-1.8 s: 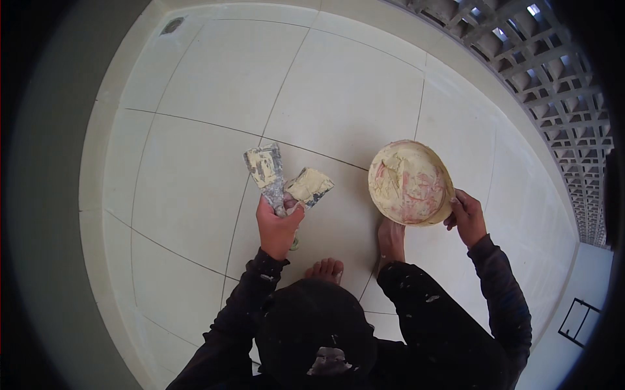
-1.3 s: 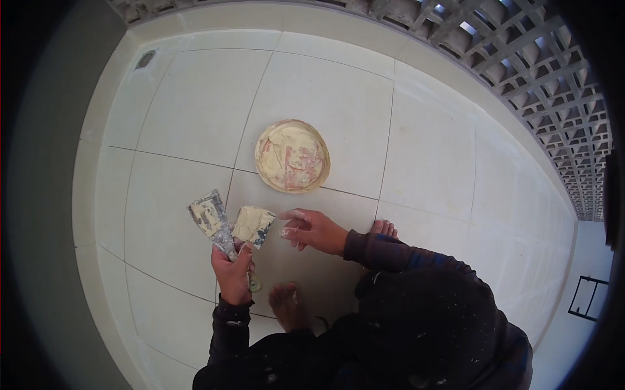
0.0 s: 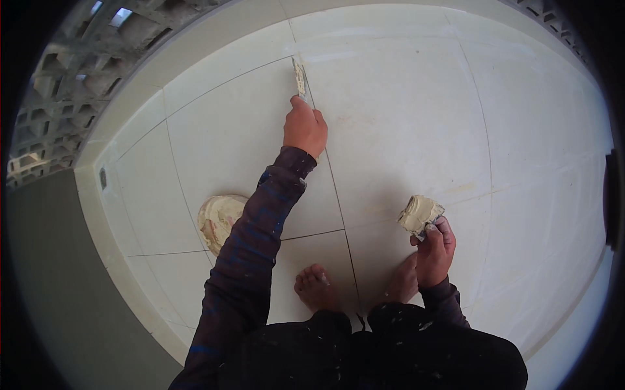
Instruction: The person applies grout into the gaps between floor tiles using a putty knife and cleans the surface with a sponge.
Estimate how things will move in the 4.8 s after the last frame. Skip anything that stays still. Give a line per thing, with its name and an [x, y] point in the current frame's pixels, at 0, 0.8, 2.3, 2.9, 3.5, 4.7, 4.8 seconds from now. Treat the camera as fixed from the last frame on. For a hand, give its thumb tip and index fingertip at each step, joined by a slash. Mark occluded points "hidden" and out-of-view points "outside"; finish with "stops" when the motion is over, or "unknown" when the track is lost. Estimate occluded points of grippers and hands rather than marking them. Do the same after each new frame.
putty knife with green handle: [300, 83] [326, 202] [185, 167] [185, 190] [184, 191] [184, 192] [182, 206]
small flat grout scraper: [421, 215] [466, 190] [325, 36] [305, 68] [304, 29] [298, 49] [313, 111]
left hand: [312, 110]/[300, 107] [338, 236]/[320, 220] [199, 166]/[198, 147] [199, 188]/[198, 170] [200, 192]/[200, 175] [199, 194]/[198, 177] [199, 207]/[196, 193]
right hand: [432, 226]/[425, 221] [478, 202]/[474, 192] [346, 54]/[334, 32] [324, 69]/[310, 60] [315, 30]/[313, 25] [311, 53]/[306, 52] [326, 118]/[322, 113]

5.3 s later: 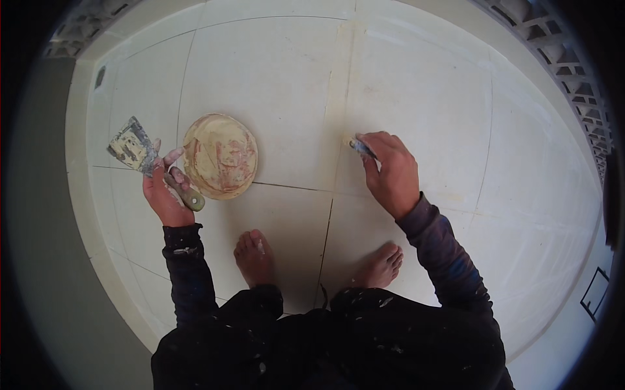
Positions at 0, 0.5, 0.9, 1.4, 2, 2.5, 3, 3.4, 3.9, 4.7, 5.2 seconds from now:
putty knife with green handle: [142, 156] [137, 166] [148, 151] [147, 166] [148, 156] [160, 157] [230, 201] [228, 195] [189, 164] [172, 180] [193, 163]
small flat grout scraper: [358, 146] [389, 140] [360, 167] outside outside [316, 112] [257, 113] [242, 124] [246, 189] [218, 128] [212, 152]
left hand: [158, 161]/[158, 143] [157, 168]/[149, 156] [170, 154]/[168, 151] [162, 164]/[162, 157] [163, 158]/[162, 147] [176, 161]/[180, 154] [220, 228]/[249, 240] [219, 218]/[252, 233] [192, 198]/[217, 207] [188, 191]/[189, 187] [212, 172]/[216, 172]
right hand: [372, 156]/[363, 140] [395, 147]/[391, 136] [367, 175]/[362, 163] outside outside [328, 114]/[315, 107] [279, 124]/[263, 111] [264, 147]/[247, 129] [263, 198]/[252, 196] [237, 132]/[228, 111] [224, 157]/[210, 146]

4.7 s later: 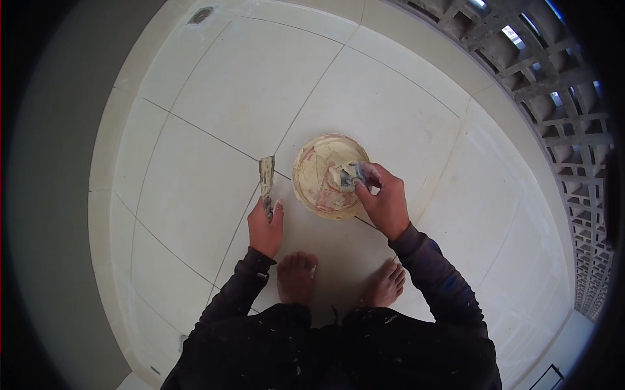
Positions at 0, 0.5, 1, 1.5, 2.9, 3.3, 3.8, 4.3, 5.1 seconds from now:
putty knife with green handle: [268, 188] [285, 182] [239, 176] hidden [93, 305] [94, 288] [82, 252] [106, 249] [81, 217]
small flat grout scraper: [348, 175] [318, 185] [374, 200] [406, 198] [329, 194] [418, 251] [282, 176] [415, 259] [421, 218]
left hand: [282, 204]/[280, 201] [303, 198]/[301, 199] [257, 193]/[255, 187] [25, 161]/[41, 120] [57, 289]/[56, 256] [57, 250]/[61, 220] [68, 243]/[74, 209] [74, 218]/[84, 183] [75, 215]/[86, 181]
right hand: [362, 186]/[360, 168] [327, 193]/[320, 180] [384, 199]/[372, 187] [414, 201]/[409, 193] [342, 201]/[330, 197] [429, 260]/[417, 253] [291, 175]/[284, 174] [424, 270]/[414, 258] [422, 224]/[421, 210]

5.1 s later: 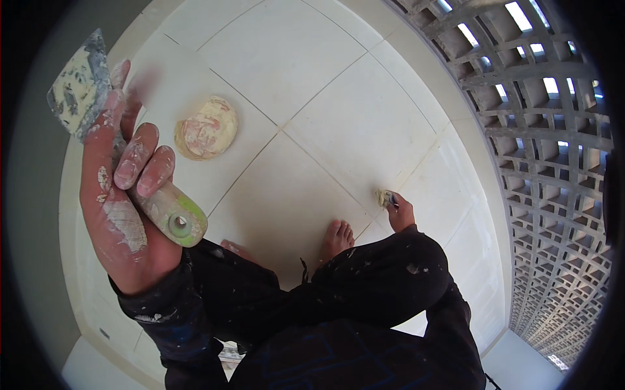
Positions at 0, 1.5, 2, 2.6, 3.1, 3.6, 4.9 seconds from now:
putty knife with green handle: [103, 122] [87, 146] [86, 151] [42, 120] hidden hidden hidden
small flat grout scraper: [387, 199] [340, 76] [376, 53] [422, 135] [402, 93] [411, 91] [359, 52]
left hand: [106, 112]/[126, 72] [94, 142]/[98, 137] [96, 148]/[97, 142] [51, 122]/[57, 118] unknown
right hand: [387, 204]/[387, 193] [344, 85]/[343, 74] [382, 56]/[380, 51] [420, 135]/[422, 135] [401, 97]/[402, 98] [409, 92]/[413, 91] [358, 57]/[361, 53]

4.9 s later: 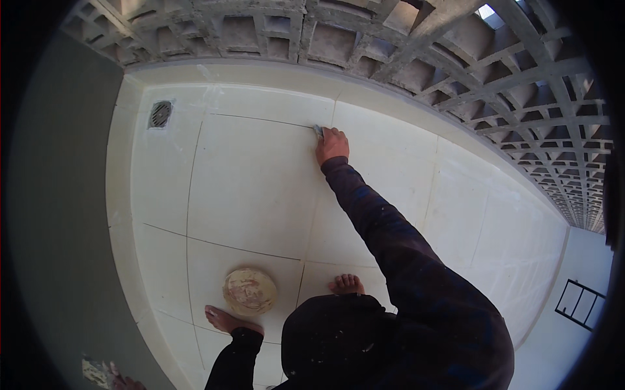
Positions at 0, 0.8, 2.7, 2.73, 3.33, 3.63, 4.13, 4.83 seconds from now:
putty knife with green handle: [101, 374] [110, 378] outside outside outside outside outside outside
small flat grout scraper: [319, 132] [346, 120] [226, 102] [221, 100] [218, 94] [247, 119] [223, 110] [271, 121]
left hand: [114, 384]/[106, 367] [119, 383]/[109, 366] outside/[140, 387] outside/[140, 388] outside outside outside outside
right hand: [322, 138]/[322, 131] [344, 124]/[349, 120] [237, 95]/[227, 95] [232, 99]/[224, 99] [227, 85]/[218, 90] [257, 111]/[244, 117] [232, 104]/[224, 107] [284, 113]/[268, 118]

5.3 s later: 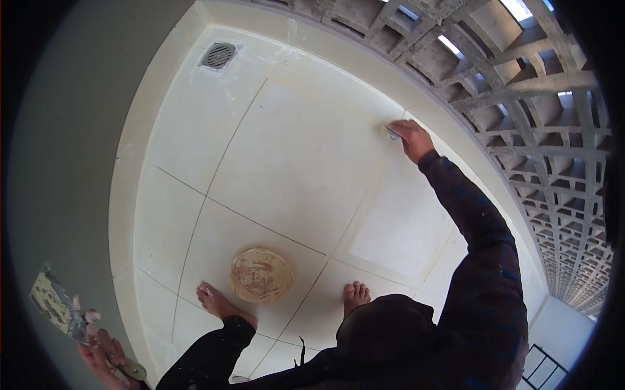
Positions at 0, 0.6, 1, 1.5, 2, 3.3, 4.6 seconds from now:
putty knife with green handle: [66, 314] [78, 202] [179, 169] [251, 201] [254, 202] [315, 294] [325, 296]
small flat grout scraper: [392, 132] [397, 131] [334, 259] [318, 260] [365, 273] [367, 286] [352, 296]
left hand: [87, 332]/[81, 316] [100, 227]/[98, 193] [206, 198]/[215, 159] [266, 235]/[273, 199] [265, 231]/[273, 201] [292, 307]/[304, 301] [281, 294]/[320, 287]
right hand: [403, 138]/[388, 131] [410, 143]/[404, 134] [341, 269]/[338, 256] [318, 270]/[323, 258] [361, 283]/[369, 275] [356, 304]/[360, 280] [351, 309]/[352, 288]

